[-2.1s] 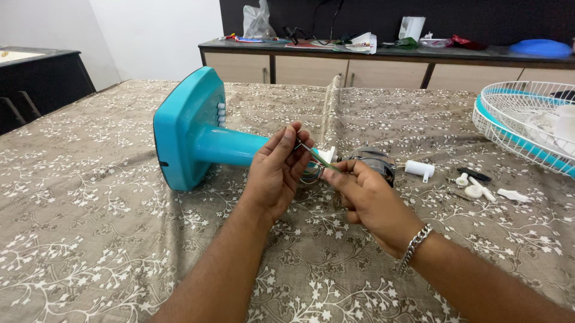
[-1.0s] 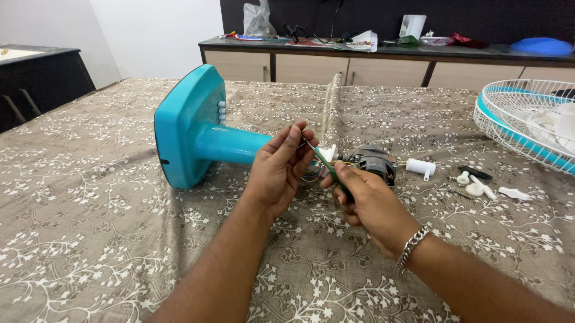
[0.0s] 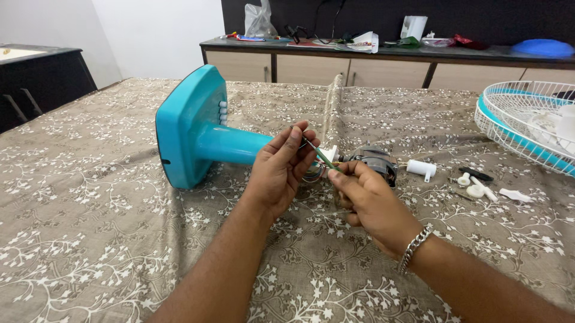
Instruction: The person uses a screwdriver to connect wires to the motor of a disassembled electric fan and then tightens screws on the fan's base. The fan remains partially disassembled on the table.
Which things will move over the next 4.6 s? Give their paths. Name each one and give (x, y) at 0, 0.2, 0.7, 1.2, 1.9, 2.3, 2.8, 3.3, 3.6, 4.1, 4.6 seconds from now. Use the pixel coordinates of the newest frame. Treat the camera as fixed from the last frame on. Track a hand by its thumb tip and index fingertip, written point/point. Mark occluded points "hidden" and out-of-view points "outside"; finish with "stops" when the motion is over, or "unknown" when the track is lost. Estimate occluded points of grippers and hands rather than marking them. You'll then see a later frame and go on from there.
left hand: (294, 134)/(305, 126) (295, 133)/(305, 127) (295, 134)/(306, 127) (295, 133)/(307, 125) (295, 134)/(308, 126) (294, 133)/(307, 125) (295, 134)/(307, 127) (296, 134)/(311, 129) (296, 133)/(309, 129) (301, 137)/(315, 132) (295, 134)/(309, 130)
right hand: (336, 171)/(331, 179) (343, 162)/(326, 186) (336, 170)/(328, 180) (336, 170)/(329, 180) (334, 169)/(327, 182) (334, 168)/(329, 181) (342, 163)/(329, 187) (345, 164)/(332, 178) (344, 162)/(329, 187) (336, 167)/(334, 179) (333, 171)/(331, 181)

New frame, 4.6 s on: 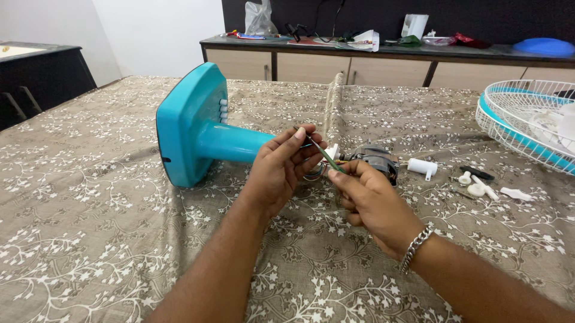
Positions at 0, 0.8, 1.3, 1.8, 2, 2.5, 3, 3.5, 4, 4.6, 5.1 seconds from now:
right hand: (335, 170)/(333, 180) (338, 170)/(333, 179) (345, 162)/(335, 183) (347, 162)/(337, 178) (343, 165)/(327, 180) (342, 164)/(327, 185) (345, 164)/(329, 182) (339, 168)/(334, 180) (346, 161)/(331, 184) (334, 171)/(332, 177) (338, 165)/(330, 180)

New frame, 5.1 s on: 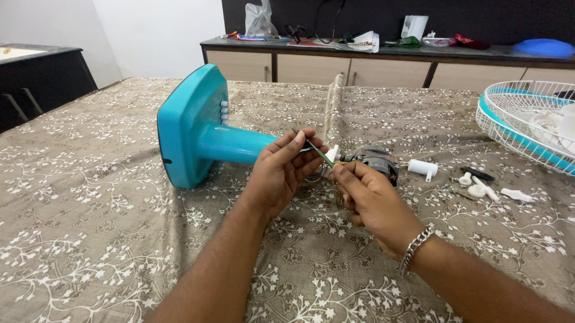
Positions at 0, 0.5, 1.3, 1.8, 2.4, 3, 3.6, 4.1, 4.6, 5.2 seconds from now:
right hand: (339, 166)/(330, 181) (345, 164)/(332, 183) (343, 165)/(327, 187) (340, 173)/(338, 183) (344, 165)/(328, 185) (337, 170)/(331, 183) (342, 164)/(325, 180) (346, 162)/(340, 182) (333, 177)/(328, 183) (344, 164)/(328, 189)

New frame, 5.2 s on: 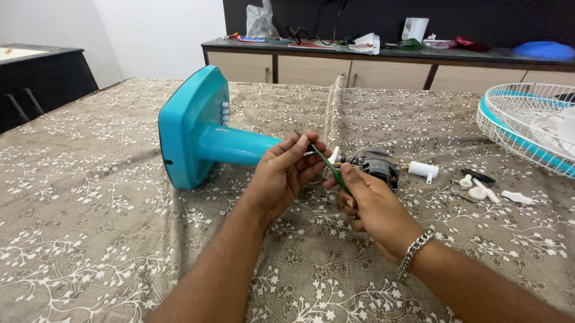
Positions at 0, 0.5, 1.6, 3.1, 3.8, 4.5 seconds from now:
left hand: (301, 140)/(314, 138) (302, 140)/(317, 135) (312, 149)/(328, 145) (298, 139)/(313, 134) stops
right hand: (346, 166)/(329, 191) (344, 172)/(339, 182) (347, 160)/(331, 180) (345, 165)/(340, 181) stops

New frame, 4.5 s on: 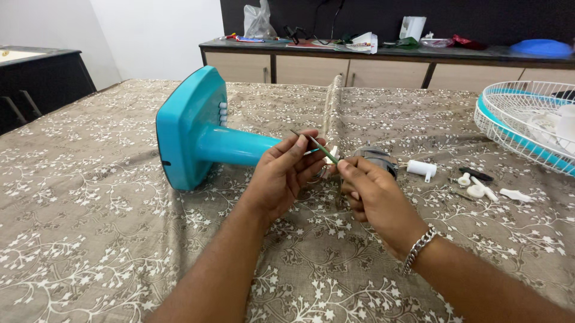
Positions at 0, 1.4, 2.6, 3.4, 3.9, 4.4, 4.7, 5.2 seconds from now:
right hand: (346, 166)/(335, 178) (346, 164)/(341, 182) (347, 163)/(333, 179) (346, 156)/(331, 182) (348, 165)/(339, 181) (338, 170)/(337, 182) (347, 162)/(330, 180) (336, 172)/(336, 181)

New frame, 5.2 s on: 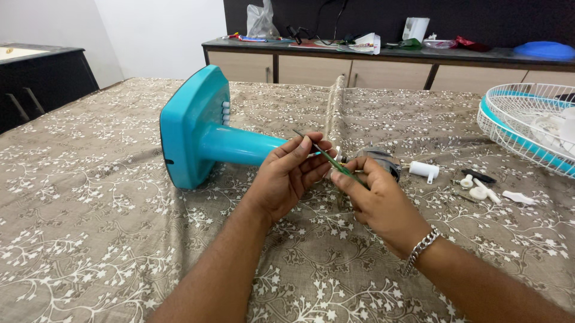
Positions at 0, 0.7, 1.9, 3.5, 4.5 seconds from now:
green-handled screwdriver: (338, 165) (337, 164) (374, 145) (470, 144) (405, 140)
bunch of thin coloured wires: (316, 154) (317, 154) (355, 158) (321, 163) (321, 163)
left hand: (303, 141)/(320, 136) (304, 141)/(319, 137) (351, 156)/(354, 142) outside (273, 137)/(281, 147)
right hand: (339, 172)/(339, 181) (350, 162)/(336, 182) (364, 151)/(359, 158) (454, 147)/(463, 159) (363, 159)/(394, 150)

